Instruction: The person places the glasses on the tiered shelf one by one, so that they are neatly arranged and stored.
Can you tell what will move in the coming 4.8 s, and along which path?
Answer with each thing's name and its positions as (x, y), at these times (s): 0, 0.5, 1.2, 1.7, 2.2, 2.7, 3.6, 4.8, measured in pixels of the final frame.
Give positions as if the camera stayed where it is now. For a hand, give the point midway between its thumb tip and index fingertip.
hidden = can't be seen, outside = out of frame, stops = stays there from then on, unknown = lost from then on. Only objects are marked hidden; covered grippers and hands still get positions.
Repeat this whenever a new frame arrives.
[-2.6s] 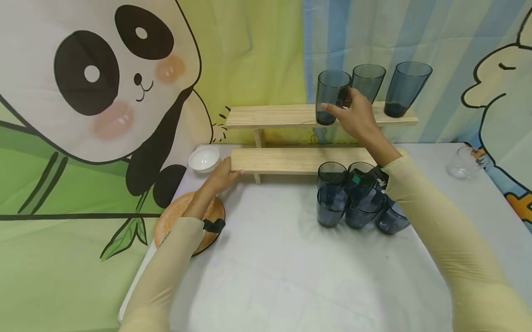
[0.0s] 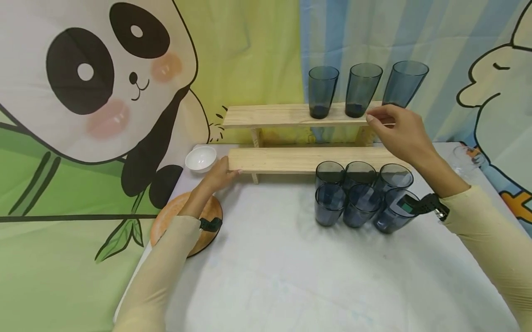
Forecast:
blue-gray glass tumbler: (396, 212) (396, 212) (396, 212) (396, 212) (396, 214) (398, 215) (413, 209) (325, 119)
right hand: (368, 113) (382, 135) (420, 168) (414, 190) (395, 214) (395, 218) (409, 213) (323, 124)

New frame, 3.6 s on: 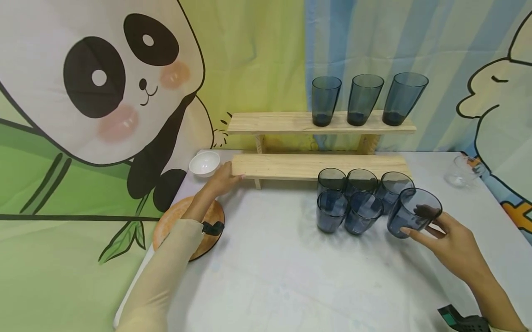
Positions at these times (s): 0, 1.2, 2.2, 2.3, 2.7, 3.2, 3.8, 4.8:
blue-gray glass tumbler: (413, 213) (328, 125) (291, 105) stops
right hand: (410, 219) (325, 130) (292, 103) (291, 102) (289, 100) (289, 99) (292, 110) (386, 151)

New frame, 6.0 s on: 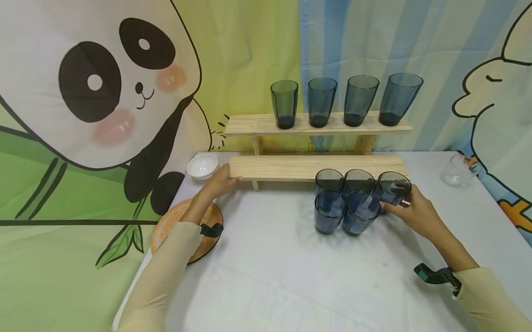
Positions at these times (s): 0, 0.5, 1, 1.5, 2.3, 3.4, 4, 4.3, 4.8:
blue-gray glass tumbler: (390, 193) (390, 193) (389, 195) (399, 186) (400, 153) (337, 141) (286, 134) (265, 128) (249, 109)
right hand: (388, 195) (387, 194) (388, 197) (397, 188) (398, 156) (334, 141) (283, 136) (263, 130) (250, 105)

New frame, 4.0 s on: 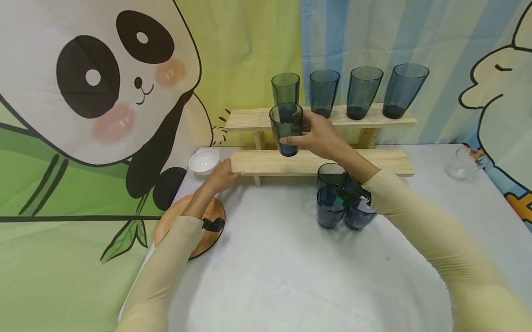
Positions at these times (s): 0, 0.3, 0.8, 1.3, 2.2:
blue-gray glass tumbler: (287, 129) (265, 123) (250, 104) stops
right hand: (284, 130) (264, 125) (250, 99) (251, 97) (250, 94)

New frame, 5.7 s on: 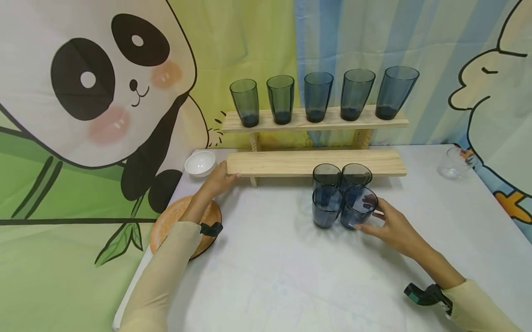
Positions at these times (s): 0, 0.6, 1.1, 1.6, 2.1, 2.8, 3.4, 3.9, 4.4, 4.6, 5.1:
blue-gray glass tumbler: (357, 207) (359, 208) (360, 208) (362, 210) (366, 212) (375, 209) (383, 200) (396, 185) (410, 161) (411, 152) (405, 143)
right hand: (359, 212) (354, 214) (355, 216) (357, 218) (362, 221) (371, 216) (381, 207) (394, 190) (407, 167) (408, 157) (404, 146)

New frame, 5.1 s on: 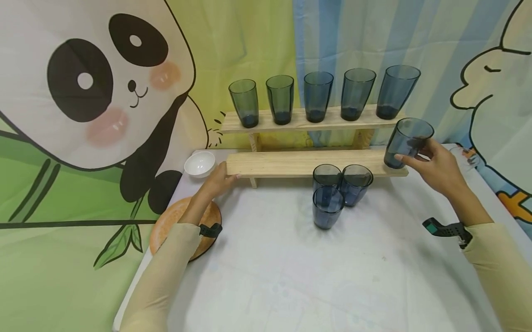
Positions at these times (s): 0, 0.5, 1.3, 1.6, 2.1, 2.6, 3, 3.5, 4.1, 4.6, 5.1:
right hand: (405, 146) (397, 146) (397, 146) (397, 146) (395, 148) (404, 159) (392, 180) (365, 191) (356, 184) (352, 188) (352, 189)

